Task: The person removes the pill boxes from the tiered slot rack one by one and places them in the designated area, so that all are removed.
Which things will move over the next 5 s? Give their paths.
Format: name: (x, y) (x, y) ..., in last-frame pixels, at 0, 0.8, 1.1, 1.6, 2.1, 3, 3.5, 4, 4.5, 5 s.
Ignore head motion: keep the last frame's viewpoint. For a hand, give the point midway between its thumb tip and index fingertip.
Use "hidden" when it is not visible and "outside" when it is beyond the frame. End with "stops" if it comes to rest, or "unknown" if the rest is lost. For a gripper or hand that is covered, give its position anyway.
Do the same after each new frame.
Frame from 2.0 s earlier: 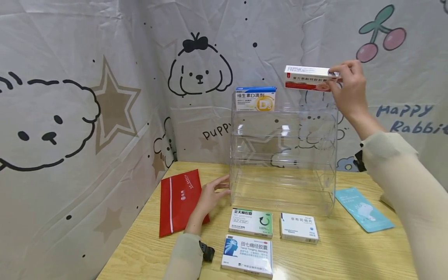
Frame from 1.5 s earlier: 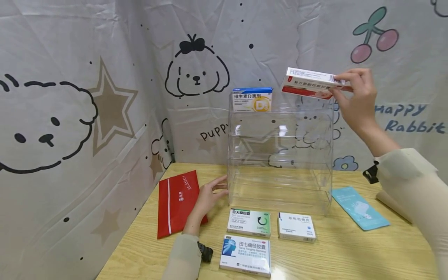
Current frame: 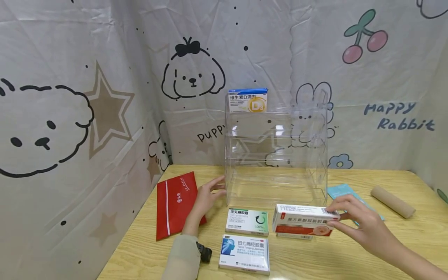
red and white pill box: (305, 220) (307, 259) stops
right hand: (323, 218) (323, 247) (322, 244) (319, 244) (319, 245) (319, 239) (314, 215) (302, 169) (290, 127) (279, 106)

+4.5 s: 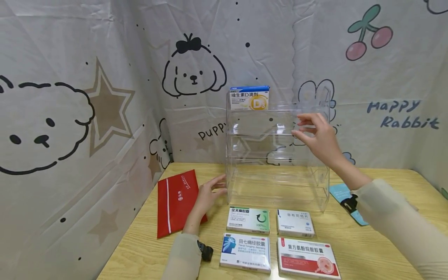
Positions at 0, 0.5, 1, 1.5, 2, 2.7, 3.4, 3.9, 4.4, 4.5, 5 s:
blue, white and orange vitamin D box: (250, 99) (250, 99) (250, 99) (250, 99) (250, 99) (251, 97) (261, 83) (272, 86) (288, 103) (291, 108) (311, 133)
right hand: (292, 126) (280, 104) (269, 94) (260, 94) (260, 94) (262, 91) (274, 81) (287, 84) (304, 101) (308, 106) (328, 132)

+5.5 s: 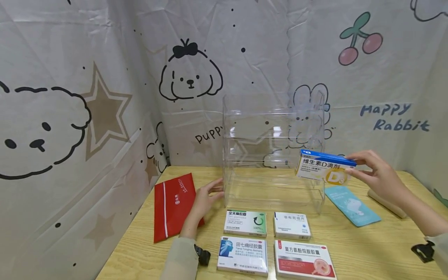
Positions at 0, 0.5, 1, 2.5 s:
blue, white and orange vitamin D box: (324, 166) (342, 198) (355, 228) (358, 244)
right hand: (342, 164) (359, 192) (368, 216) (365, 230)

